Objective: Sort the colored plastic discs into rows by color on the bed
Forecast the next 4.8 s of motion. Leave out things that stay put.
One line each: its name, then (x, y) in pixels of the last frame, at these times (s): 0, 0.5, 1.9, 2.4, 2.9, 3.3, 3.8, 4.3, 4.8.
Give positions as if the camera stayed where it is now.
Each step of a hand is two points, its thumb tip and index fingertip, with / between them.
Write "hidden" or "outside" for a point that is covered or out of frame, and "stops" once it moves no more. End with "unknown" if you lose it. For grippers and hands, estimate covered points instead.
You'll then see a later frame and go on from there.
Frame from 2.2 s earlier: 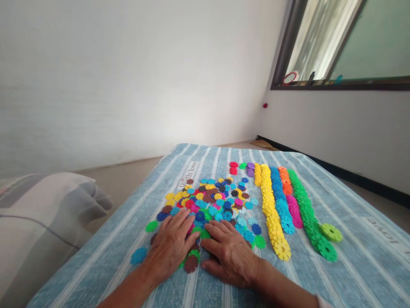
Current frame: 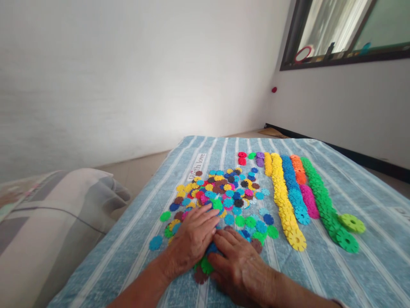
dark blue plastic disc: hidden (215, 210) hidden (257, 185) (299, 179) hidden hidden hidden hidden
left hand: (212, 228)/(221, 220) (211, 225)/(214, 217) (210, 221)/(212, 210) (210, 222)/(211, 212) (210, 221)/(210, 211) (210, 222)/(211, 211) (210, 222)/(210, 211) (210, 222)/(211, 213) (200, 217)/(205, 218)
right hand: (208, 273)/(209, 266) (222, 221)/(220, 225) (211, 212)/(213, 213) (262, 182)/(258, 187) (294, 173)/(296, 173) (289, 170)/(290, 169) (287, 171)/(290, 172) (237, 223)/(243, 229) (219, 254)/(221, 258)

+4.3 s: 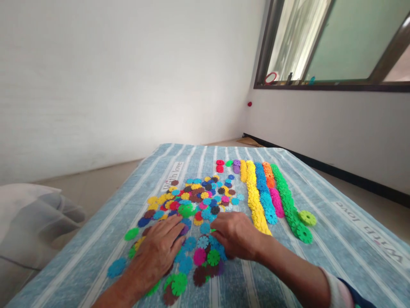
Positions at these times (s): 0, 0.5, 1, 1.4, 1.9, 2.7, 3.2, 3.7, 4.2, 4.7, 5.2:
dark blue plastic disc: hidden hidden hidden hidden (190, 233) (247, 183) (262, 178) hidden hidden hidden hidden
left hand: (184, 237)/(186, 227) (173, 233)/(179, 233) (191, 236)/(189, 234) (186, 235)/(186, 243) (182, 234)/(186, 238) (183, 238)/(186, 232) (185, 235)/(187, 231) (183, 233)/(185, 229) (176, 235)/(179, 237) (195, 262)/(197, 272) (200, 239)/(198, 222)
right hand: (212, 234)/(218, 239) (193, 272)/(195, 276) (192, 270)/(194, 278) (193, 270)/(194, 279) (205, 239)/(198, 228) (252, 181)/(250, 184) (262, 174)/(263, 174) (258, 173)/(258, 175) (204, 252)/(204, 260) (204, 267)/(201, 275) (201, 265)/(201, 273)

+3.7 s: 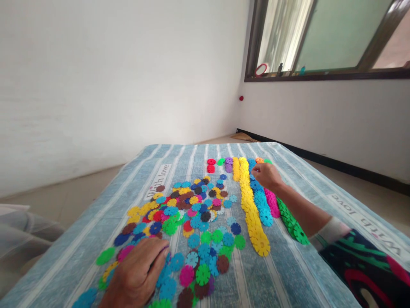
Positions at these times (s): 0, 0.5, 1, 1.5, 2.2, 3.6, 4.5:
left hand: (166, 252)/(169, 246) (159, 254)/(163, 256) (181, 287)/(184, 297) (188, 254)/(187, 233) (169, 253)/(171, 267) (157, 234)/(158, 241) (159, 234)/(161, 237)
right hand: (251, 172)/(252, 174) (192, 271)/(193, 281) (193, 289)/(190, 299) (190, 287)/(189, 297) (192, 286)/(192, 297) (186, 285)/(190, 286) (202, 245)/(206, 227)

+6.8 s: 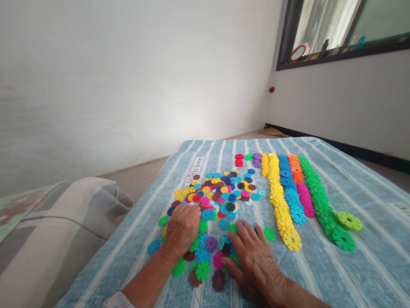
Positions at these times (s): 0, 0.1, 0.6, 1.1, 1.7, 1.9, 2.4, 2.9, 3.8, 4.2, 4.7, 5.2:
light blue plastic disc: hidden hidden hidden hidden (222, 236) (228, 240) (252, 231) (298, 214) (301, 222) stops
left hand: (199, 212)/(200, 216) (198, 212)/(199, 215) (209, 218)/(215, 210) (207, 218)/(212, 213) (229, 236)/(223, 236) (234, 243)/(223, 247) (234, 245)/(231, 246) (227, 234)/(224, 241) (202, 219)/(200, 223) (191, 230)/(193, 234) (198, 251)/(200, 249) (204, 262)/(205, 254)
right hand: (220, 261)/(227, 238) (220, 260)/(227, 239) (224, 259)/(227, 240) (225, 259)/(228, 242) (229, 251)/(226, 235) (225, 257)/(225, 248) (254, 232)/(251, 239) (312, 221)/(302, 220) (298, 209)/(297, 214) (259, 261)/(258, 271) (258, 264)/(258, 272) (256, 262)/(254, 267)

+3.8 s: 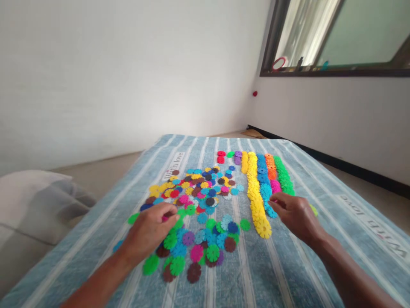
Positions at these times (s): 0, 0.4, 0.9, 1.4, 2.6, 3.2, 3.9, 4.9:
light blue plastic disc: hidden hidden hidden hidden hidden hidden (226, 245) (276, 214)
purple plastic disc: (188, 239) (188, 239) (188, 239) (188, 239) (193, 232) hidden hidden hidden
left hand: (180, 215)/(177, 220) (167, 228)/(169, 232) (173, 249)/(176, 247) (179, 259)/(181, 252) (188, 233)/(183, 242) (208, 250)/(200, 269) (204, 238)/(211, 229) (196, 222)/(201, 225)
right hand: (271, 203)/(270, 207) (235, 253)/(233, 262) (233, 255)/(233, 263) (232, 254)/(230, 259) (230, 248)/(233, 259) (222, 264)/(220, 258) (231, 250)/(230, 262) (278, 208)/(278, 212)

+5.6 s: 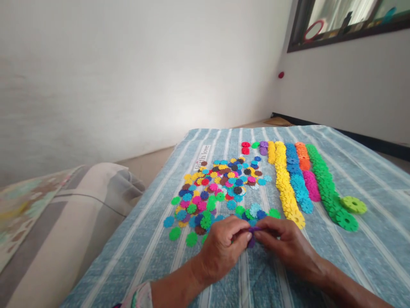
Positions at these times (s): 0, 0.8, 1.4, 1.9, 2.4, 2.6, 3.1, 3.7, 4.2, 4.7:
purple plastic disc: (252, 229) (260, 217) (260, 216) (250, 225) (251, 232) (250, 232) (250, 233) (249, 233) stops
purple plastic disc: (251, 242) hidden hidden (246, 223) (250, 231) (250, 232) (250, 233) stops
purple plastic disc: hidden hidden hidden hidden hidden hidden (212, 211) (212, 210) (212, 213) (243, 224)
left hand: (248, 233)/(252, 237) (249, 240)/(249, 241) (244, 229)/(242, 236) (240, 217)/(240, 232) (247, 229)/(248, 245) (239, 220)/(239, 235) (209, 212)/(212, 215) (209, 214)/(211, 214) (209, 213)/(210, 214) (241, 224)/(240, 226)
right hand: (255, 232)/(254, 240) (258, 219)/(257, 224) (258, 219)/(259, 226) (253, 226)/(255, 236) (251, 234)/(251, 243) (251, 235)/(255, 243) (251, 233)/(254, 243) (250, 235)/(253, 242) (249, 235)/(255, 243) (248, 230)/(251, 240)

